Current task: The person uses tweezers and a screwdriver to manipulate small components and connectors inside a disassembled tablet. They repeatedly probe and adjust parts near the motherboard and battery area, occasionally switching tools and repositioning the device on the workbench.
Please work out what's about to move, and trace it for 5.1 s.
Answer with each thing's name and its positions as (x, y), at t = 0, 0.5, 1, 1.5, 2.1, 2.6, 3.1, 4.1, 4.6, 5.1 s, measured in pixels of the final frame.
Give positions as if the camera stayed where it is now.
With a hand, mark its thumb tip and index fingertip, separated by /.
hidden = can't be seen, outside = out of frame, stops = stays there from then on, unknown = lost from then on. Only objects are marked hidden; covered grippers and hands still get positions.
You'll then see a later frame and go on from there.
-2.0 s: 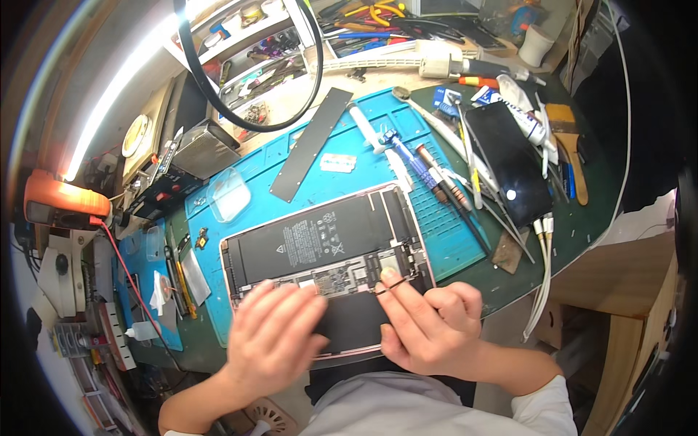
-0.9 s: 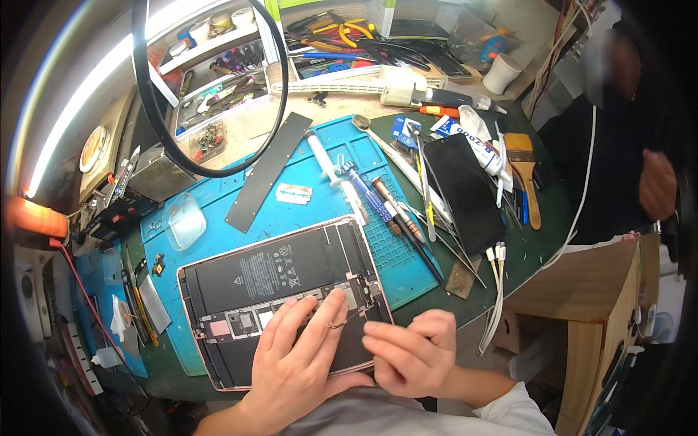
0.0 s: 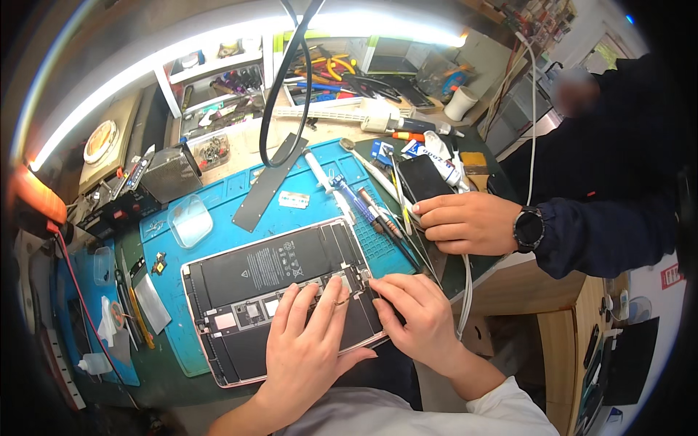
metal tweezers with yellow band: (401, 203) (401, 203) (435, 206) (443, 269) (431, 280) (421, 257) (400, 268) (375, 279) (375, 277) (390, 324)
left hand: (366, 353)/(341, 295) (364, 344)/(340, 295) (363, 339)/(341, 289) (364, 342)/(341, 292) (359, 339)/(341, 291) (329, 318)/(345, 278) (308, 309)/(320, 275) (313, 338)/(291, 299) (302, 331)/(290, 297) (267, 322)/(276, 293)
right hand: (381, 302)/(376, 281) (406, 210)/(411, 194) (428, 189)/(410, 175) (431, 253)/(434, 244) (398, 274)/(395, 255) (379, 269)/(369, 263) (376, 280)/(373, 260) (363, 313)/(349, 276) (367, 323)/(353, 281) (382, 351)/(377, 321)

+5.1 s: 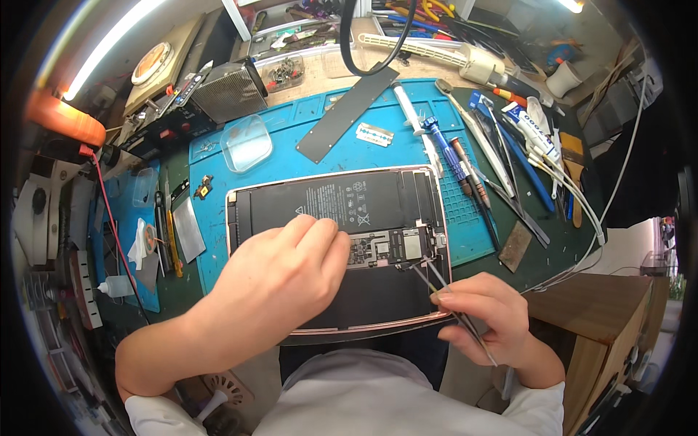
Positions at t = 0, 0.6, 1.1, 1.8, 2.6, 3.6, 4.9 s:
metal tweezers with yellow band: (456, 313) (404, 272) (398, 262) (398, 261) (398, 260) (401, 266) (401, 268)
left hand: (313, 271)/(331, 240) (308, 266)/(325, 243) (326, 265)/(325, 249) (322, 261)/(322, 255) (323, 259)/(324, 252) (326, 263)/(323, 261) (327, 263)/(325, 257)
right hand: (431, 335)/(439, 300) (436, 287)/(424, 268) (416, 275)/(416, 262) (417, 270)/(416, 259) (413, 269)/(416, 260) (423, 270)/(414, 258) (423, 270)/(414, 258)

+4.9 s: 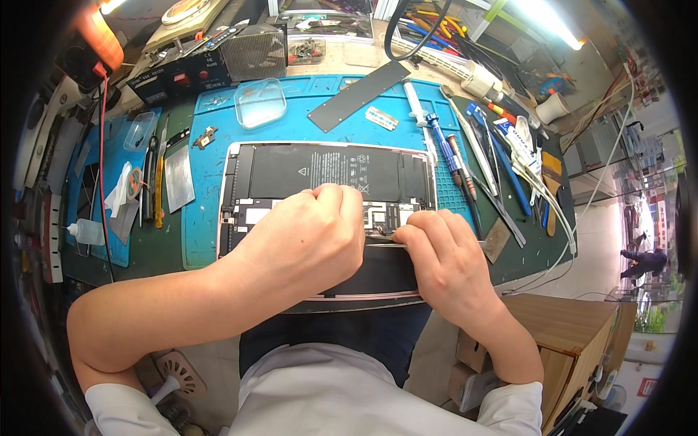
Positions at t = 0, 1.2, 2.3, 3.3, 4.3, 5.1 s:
metal tweezers with yellow band: (390, 244) (393, 244) (425, 295) (487, 198) (503, 204) (495, 204)
left hand: (319, 231)/(318, 223) (316, 237)/(323, 214) (375, 302)/(394, 233) (375, 268)/(407, 212) (231, 255)/(220, 216) (248, 265)/(239, 218)
right hand: (410, 250)/(405, 234) (410, 248)/(406, 233) (398, 270)/(408, 235) (485, 225)/(491, 206) (505, 224)/(505, 208) (498, 226)/(501, 209)

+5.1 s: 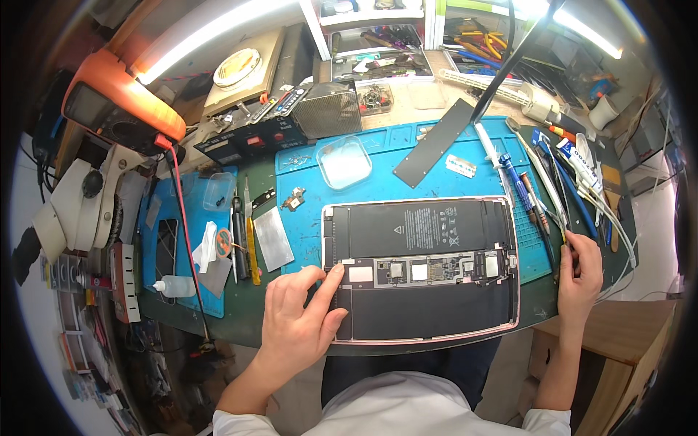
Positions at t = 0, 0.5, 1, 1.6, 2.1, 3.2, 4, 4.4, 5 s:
metal tweezers with yellow band: (565, 233) (565, 233) (572, 249) (571, 259) (571, 259) (571, 259) (571, 259) (572, 241) (479, 283)
small clear plastic parts container: (219, 192) (219, 192) (219, 192) (219, 192) (219, 192) (231, 182) (305, 191) (298, 203) (304, 206)
left hand: (347, 311)/(337, 270) (283, 250)/(289, 226) (315, 182)/(321, 159) (356, 223)/(368, 204) (400, 276)/(402, 251) (241, 184)/(208, 160) (330, 199)/(291, 171) (313, 205)/(272, 172) (307, 233)/(284, 174)
right hand: (567, 250)/(569, 234) (567, 244)/(571, 230) (582, 251)/(575, 246) (596, 261)/(613, 236) (595, 254)/(614, 231) (591, 255)/(611, 232) (587, 258)/(607, 233) (566, 247)/(575, 225) (444, 261)/(438, 250)

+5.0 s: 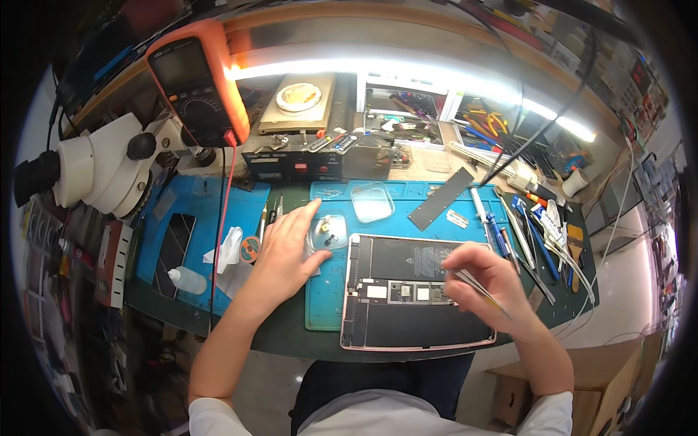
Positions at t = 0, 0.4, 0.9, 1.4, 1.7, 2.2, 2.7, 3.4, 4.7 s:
metal tweezers with yellow band: (478, 289) (391, 223) (378, 224) (397, 220) (423, 270) (416, 294) (413, 297) (413, 300) (410, 308)
tiny black tablet component: (328, 241) (328, 241) (329, 244) (341, 235) (361, 285) (360, 291) stops
left hand: (324, 256)/(317, 201) (329, 260)/(324, 199) (330, 259)/(326, 199) (330, 259)/(322, 199) (325, 264)/(321, 202) (333, 313)/(336, 295) (360, 347)/(349, 304) (361, 346)/(353, 303) (342, 334)/(352, 302)
right hand: (447, 282)/(442, 274) (366, 227)/(369, 231) (359, 229)/(362, 232) (382, 220)/(382, 228) (412, 268)/(407, 274) (396, 286)/(391, 293) (388, 290)/(384, 296) (384, 293)/(379, 298) (381, 301)/(376, 305)

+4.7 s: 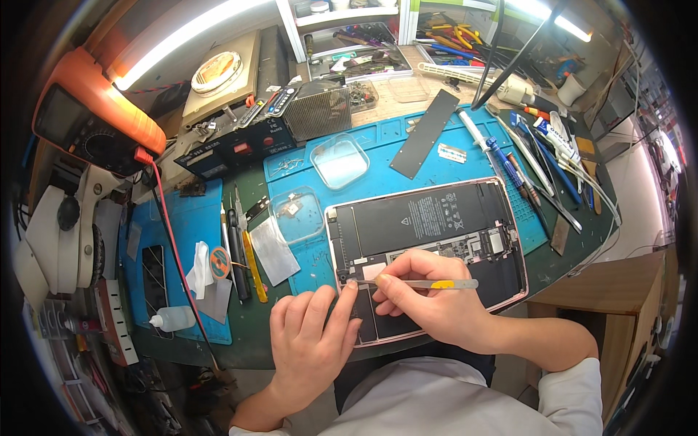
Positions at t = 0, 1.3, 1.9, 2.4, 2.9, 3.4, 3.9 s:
opened tablet with exposed battery and motherboard: (429, 258) (429, 258) (429, 258) (429, 258) (431, 249) (446, 240) (436, 234)
metal tweezers with yellow band: (420, 283) (424, 299) (554, 275) (552, 287) (534, 297) (572, 267) (580, 259)
left hand: (351, 323)/(351, 287) (339, 314)/(341, 283) (348, 316)/(343, 281) (367, 322)/(339, 258) (361, 340)/(339, 325) (369, 339)/(335, 306) (349, 270)/(336, 203)
right hand: (382, 281)/(379, 285) (392, 303)/(388, 295) (537, 262)/(542, 254) (530, 283)/(537, 262) (512, 299)/(519, 285) (548, 255)/(560, 251) (560, 240)/(570, 235)

